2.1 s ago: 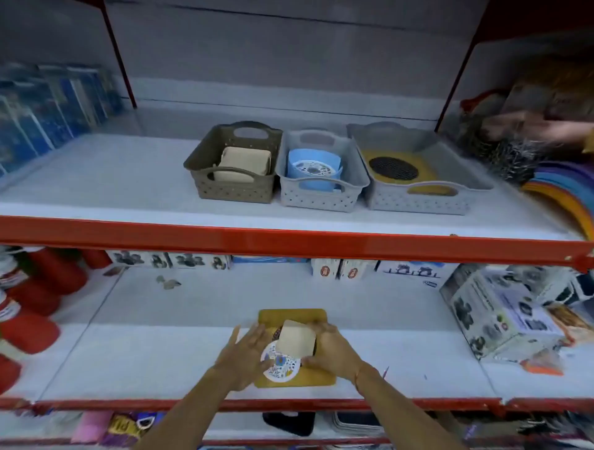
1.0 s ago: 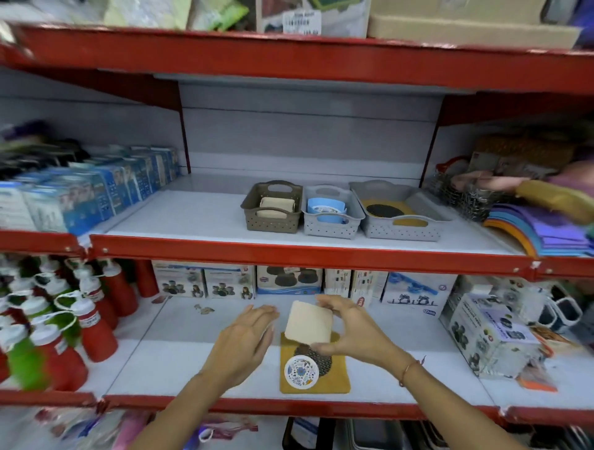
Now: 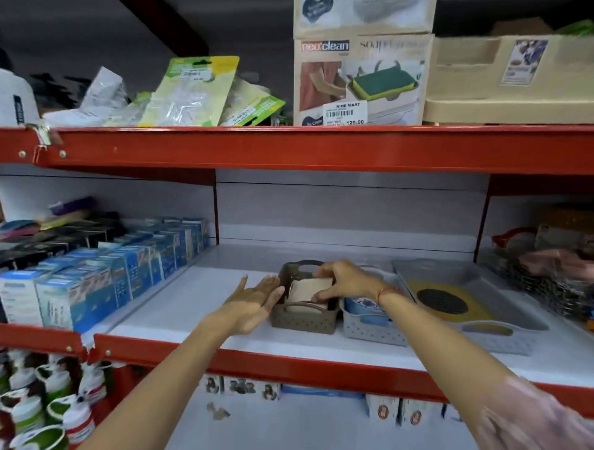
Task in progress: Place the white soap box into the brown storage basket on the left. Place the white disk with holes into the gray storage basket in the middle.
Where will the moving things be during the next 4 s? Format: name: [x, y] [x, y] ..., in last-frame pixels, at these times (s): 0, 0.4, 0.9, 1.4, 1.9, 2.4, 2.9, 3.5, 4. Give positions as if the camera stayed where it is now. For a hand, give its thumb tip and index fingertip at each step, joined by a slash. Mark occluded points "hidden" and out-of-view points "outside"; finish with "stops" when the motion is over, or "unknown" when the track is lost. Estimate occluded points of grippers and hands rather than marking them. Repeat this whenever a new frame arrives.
white disk with holes: outside outside outside outside outside outside outside [383, 290] [361, 296]
left hand: [281, 290]/[280, 277] [281, 290]/[282, 275] [284, 339]/[298, 327] outside outside outside outside/[335, 421] [343, 311]/[342, 305] [349, 302]/[319, 326]
right hand: [314, 299]/[314, 279] [310, 289]/[307, 293] [341, 337]/[337, 334] outside outside outside outside/[369, 416] [376, 304]/[384, 282] [358, 302]/[363, 302]

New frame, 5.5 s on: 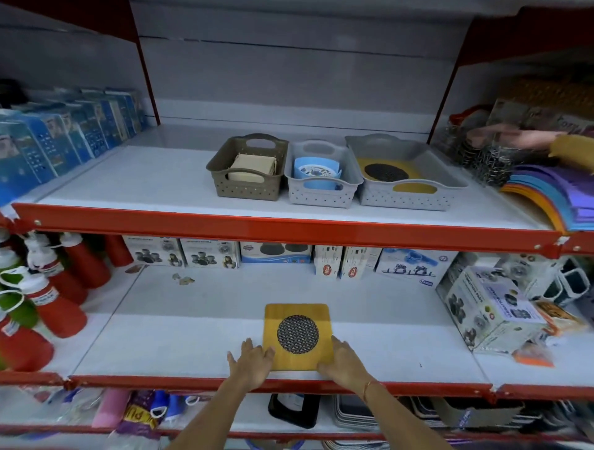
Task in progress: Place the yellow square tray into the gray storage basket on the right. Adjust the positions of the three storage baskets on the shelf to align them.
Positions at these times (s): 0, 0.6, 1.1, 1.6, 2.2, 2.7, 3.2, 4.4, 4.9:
yellow square tray with dark mesh center: [298, 335] [301, 335] [311, 317] [404, 179] [410, 155] [397, 168] [393, 170] [388, 175] [388, 175]
left hand: [271, 345]/[262, 348] [277, 354]/[274, 343] [275, 316]/[269, 301] [375, 175]/[353, 162] [391, 151]/[382, 158] [373, 163]/[366, 162] [375, 167]/[374, 165] [335, 94]/[306, 120] [322, 79]/[305, 112]
right hand: [316, 366]/[329, 344] [321, 358]/[331, 344] [353, 333]/[352, 320] [473, 200]/[467, 185] [448, 166]/[446, 155] [425, 180]/[421, 174] [419, 185]/[417, 180] [333, 126]/[338, 138] [330, 105]/[340, 109]

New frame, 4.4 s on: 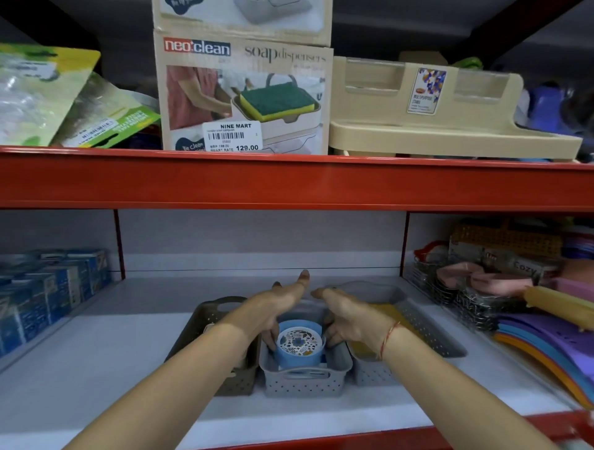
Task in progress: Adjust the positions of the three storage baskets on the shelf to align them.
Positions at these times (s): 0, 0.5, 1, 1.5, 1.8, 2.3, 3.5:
brown storage basket: [215, 347] [215, 347] [215, 347] [215, 347] [219, 351] [215, 373] [208, 393]
small gray storage basket: [304, 357] [304, 357] [304, 357] [304, 357] [298, 354] [300, 370] [324, 403]
large gray storage basket: [394, 332] [394, 332] [394, 332] [394, 332] [394, 332] [394, 332] [409, 358]
left hand: [309, 266]/[281, 284] [296, 257]/[280, 278] [222, 275]/[220, 309] [227, 285]/[222, 300] [234, 343]/[240, 350] [235, 402]/[244, 401] outside/[276, 392]
right hand: [311, 293]/[317, 299] [306, 276]/[315, 273] [224, 303]/[229, 317] [219, 301]/[243, 304] [267, 327]/[265, 338] [274, 403]/[272, 403] [417, 407]/[397, 403]

